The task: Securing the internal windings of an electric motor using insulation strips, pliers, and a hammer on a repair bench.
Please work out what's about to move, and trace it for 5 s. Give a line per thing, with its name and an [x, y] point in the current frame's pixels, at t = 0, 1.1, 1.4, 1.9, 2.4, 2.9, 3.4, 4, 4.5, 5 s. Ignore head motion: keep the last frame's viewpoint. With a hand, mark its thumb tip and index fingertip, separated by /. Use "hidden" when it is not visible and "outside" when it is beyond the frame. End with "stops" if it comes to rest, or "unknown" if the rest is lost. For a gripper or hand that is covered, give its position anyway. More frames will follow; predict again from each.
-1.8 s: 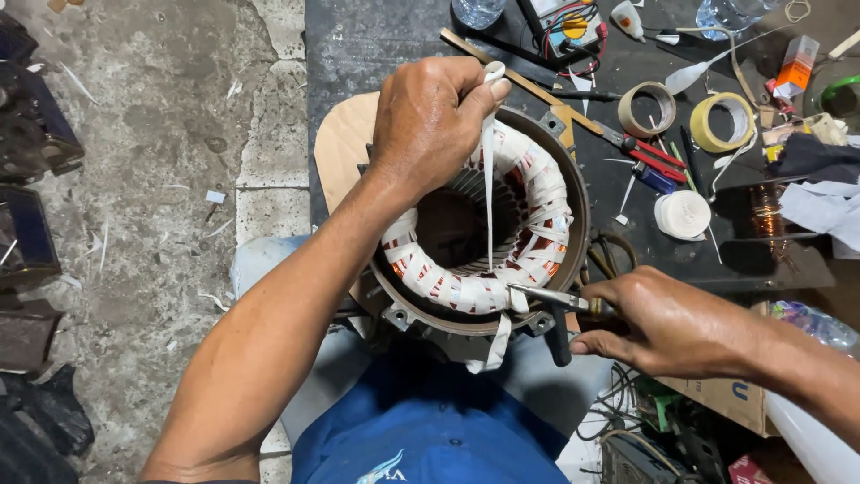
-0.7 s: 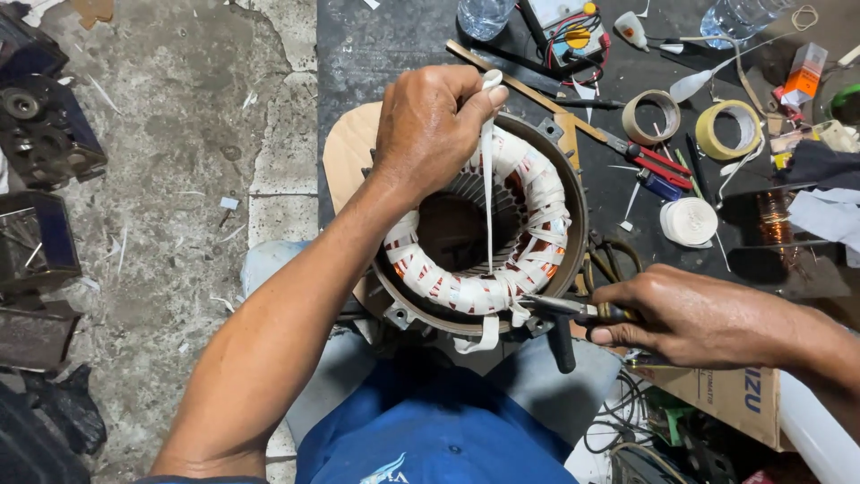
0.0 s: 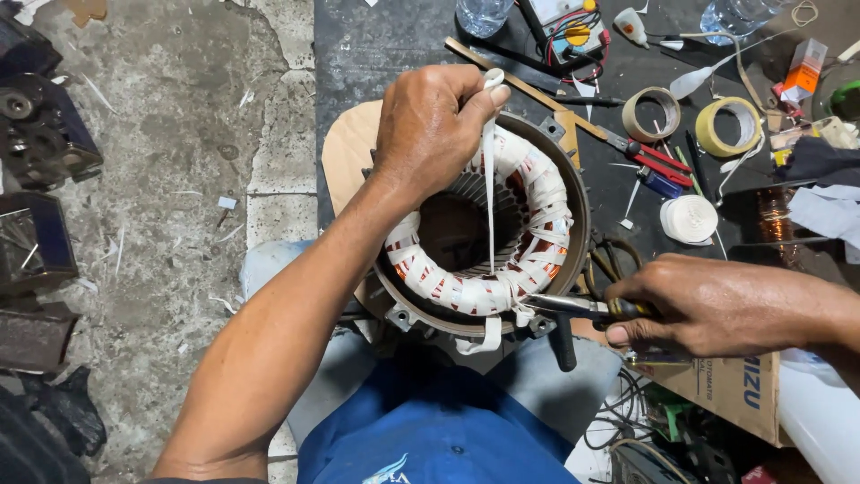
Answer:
yellow-and-black pliers: [598, 309] [587, 300] [581, 315] [574, 330] [624, 306] [586, 305] [579, 326] [659, 336] [587, 294] [573, 337]
right hand: [603, 342]/[649, 335] [585, 328]/[606, 344] [569, 348]/[586, 363] [594, 339]/[571, 308] [613, 333]/[636, 349] [582, 333]/[608, 365] [570, 337]/[572, 331] [669, 357]/[638, 316] [611, 279]/[606, 248] [578, 359]/[564, 331]

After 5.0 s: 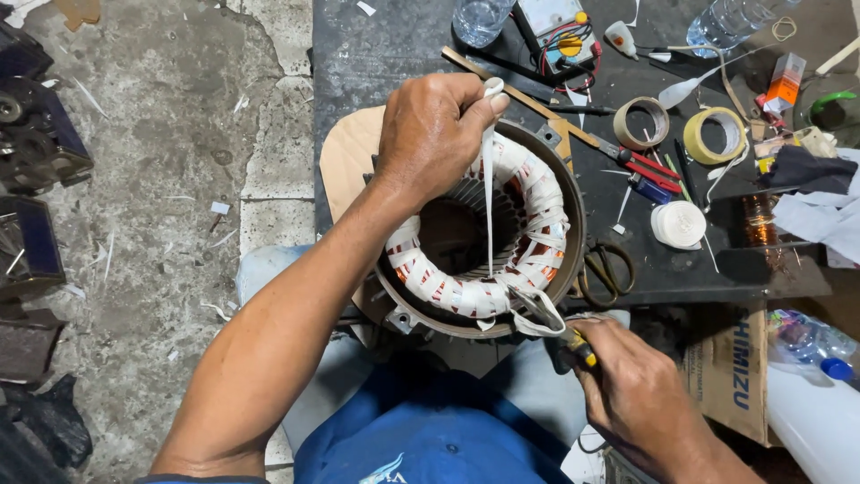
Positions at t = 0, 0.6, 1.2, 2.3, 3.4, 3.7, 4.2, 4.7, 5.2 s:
yellow-and-black pliers: [572, 342] [550, 346] [613, 310] [576, 335] [606, 265] [620, 261] stops
white insulation strip: [489, 215] [487, 215] [487, 213] [489, 213] [486, 216] [491, 215] [494, 224] [496, 232] [509, 254]
left hand: [500, 98]/[453, 129] [497, 99]/[452, 130] [497, 96]/[453, 127] [497, 98]/[454, 128] [499, 95]/[457, 131] [500, 97]/[456, 130] [504, 96]/[460, 127] [511, 97]/[472, 129] [527, 87]/[513, 121]
right hand: [577, 363]/[563, 335] [542, 346]/[542, 337] [650, 289]/[640, 271] [564, 335]/[564, 316] [610, 278]/[610, 247] [628, 283]/[630, 241] [542, 324]/[550, 304] [596, 389]/[598, 399] [612, 339]/[604, 385]

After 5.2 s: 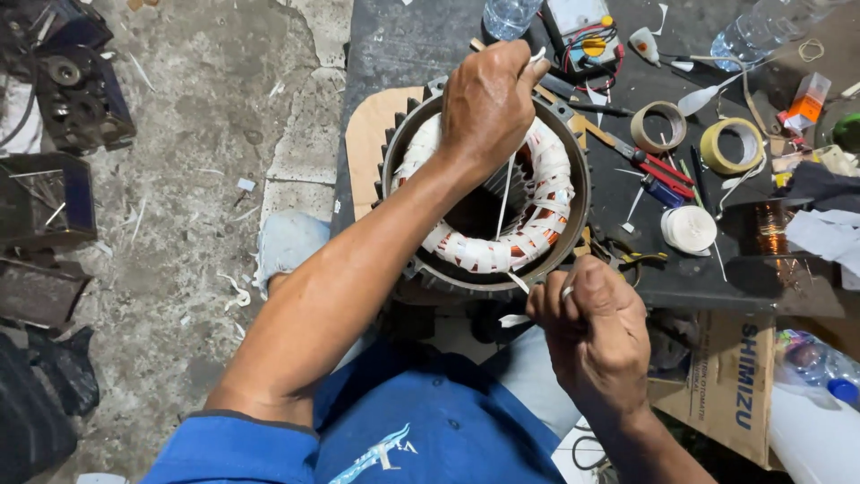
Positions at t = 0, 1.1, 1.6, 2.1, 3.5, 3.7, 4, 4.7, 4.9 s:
yellow-faced hammer with black handle: [554, 310] [554, 310] [554, 310] hidden hidden [663, 51] [682, 116] [644, 224] [645, 254]
white insulation strip: [505, 202] [632, 166] [554, 186] [596, 248] [592, 233] [607, 251] [611, 270] [595, 260] [584, 275]
electric motor stator with wrapped windings: [484, 195] [484, 195] [484, 195] [484, 195] [483, 207] [494, 218] [496, 229] [488, 205] [480, 198]
left hand: [538, 56]/[523, 87] [555, 279]/[576, 233] [542, 224]/[547, 256] [582, 310]/[567, 312] [559, 309]/[569, 334] [568, 318]/[551, 347] [573, 336]/[560, 361] [568, 315]/[562, 340] [572, 319]/[557, 342]
right hand: [590, 269]/[580, 317] [599, 219]/[597, 238] [672, 187]/[667, 206] [574, 269]/[580, 274] unknown

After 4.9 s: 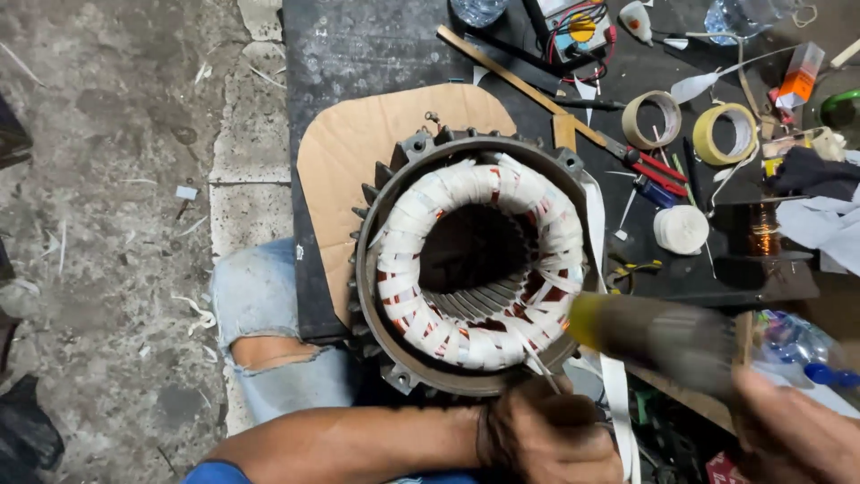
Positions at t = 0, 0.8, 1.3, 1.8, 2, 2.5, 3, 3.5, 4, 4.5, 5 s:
yellow-faced hammer with black handle: [679, 347] [680, 380] [606, 425] [692, 348] [620, 282] [700, 463] stops
white insulation strip: [614, 383] [569, 305] [582, 267] [561, 246] [584, 253] [570, 243] [553, 359] [543, 344] [582, 332] [778, 327] [684, 325]
left hand: [611, 458]/[588, 464] [575, 333]/[574, 398] [594, 282]/[590, 351] [573, 257]/[577, 324] [596, 260]/[598, 327] [601, 275]/[596, 341] [564, 226]/[573, 279] [514, 191]/[520, 241] [524, 199]/[534, 236] [808, 382]/[742, 382] [587, 390]/[594, 377]
right hand: [724, 436]/[699, 365] [691, 428]/[648, 405] [639, 437]/[630, 423] [661, 388]/[683, 364] [619, 320]/[630, 288] [543, 370]/[554, 334] [568, 413]/[537, 406] [596, 406]/[576, 402] [671, 396]/[649, 404] [658, 388]/[640, 374] [690, 389]/[667, 371]

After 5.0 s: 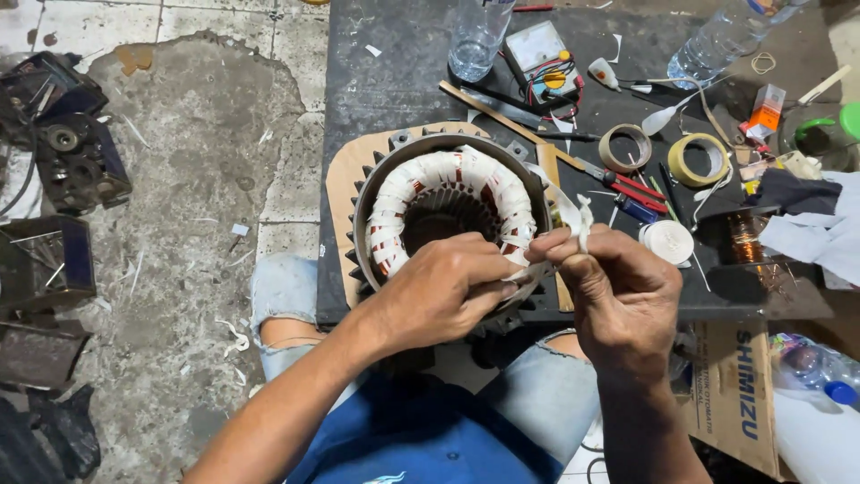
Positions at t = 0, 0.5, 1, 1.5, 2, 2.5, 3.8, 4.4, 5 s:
white insulation strip: [571, 222] [482, 182] [521, 249] [526, 252] [547, 227] [539, 238] [493, 272] [511, 301] [510, 291]
left hand: [516, 290]/[523, 284] [521, 268]/[503, 265] [515, 273]/[493, 289] [538, 311]/[512, 314] [534, 277]/[533, 285] [515, 272]/[520, 271] [517, 311]/[496, 328] [456, 298]/[460, 313] [448, 215]/[439, 264]
right hand: [568, 256]/[556, 250] [608, 222]/[604, 192] [534, 295]/[531, 288] [545, 273]/[535, 268] [540, 295]/[553, 279] [509, 287]/[533, 271] [525, 320]/[531, 335] [532, 317]/[527, 320] [627, 309]/[624, 339]

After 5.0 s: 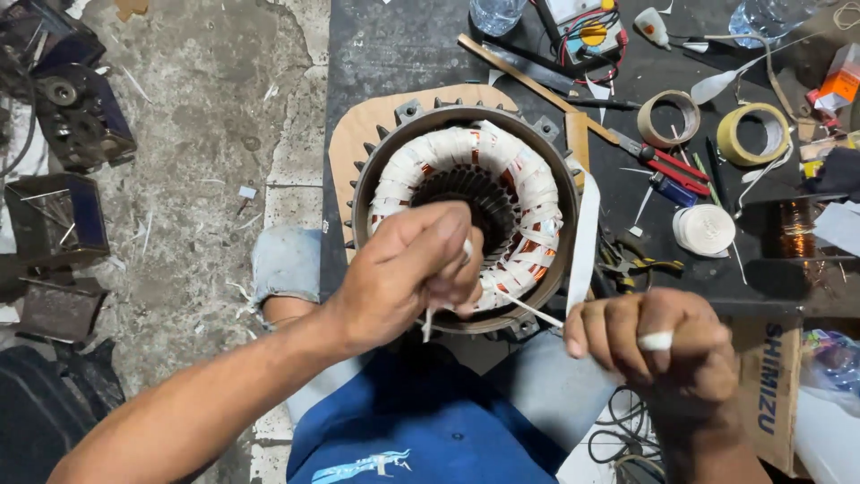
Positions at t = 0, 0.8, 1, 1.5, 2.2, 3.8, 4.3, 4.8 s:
yellow-faced hammer with black handle: [598, 280] [598, 280] [598, 280] [598, 280] [646, 231] [642, 244] [498, 296] [636, 228]
white insulation strip: [531, 309] [547, 296] [523, 290] [526, 319] [511, 304] [455, 256] [428, 231] [445, 246]
electric motor stator with wrapped windings: [465, 218] [476, 203] [469, 206] [468, 200] [459, 203] [457, 213] stops
left hand: [461, 220]/[448, 274] [489, 198]/[441, 245] [460, 177]/[431, 234] [527, 325]/[546, 311] [509, 330]/[516, 336] [438, 140]/[456, 143] [434, 136]/[449, 142] [421, 114]/[445, 113]
right hand: [673, 340]/[663, 369] [664, 320]/[655, 359] [672, 306]/[646, 349] [640, 409]/[610, 428] [639, 291]/[634, 287] [659, 309]/[641, 294] [582, 372]/[558, 314] [645, 318]/[658, 265]

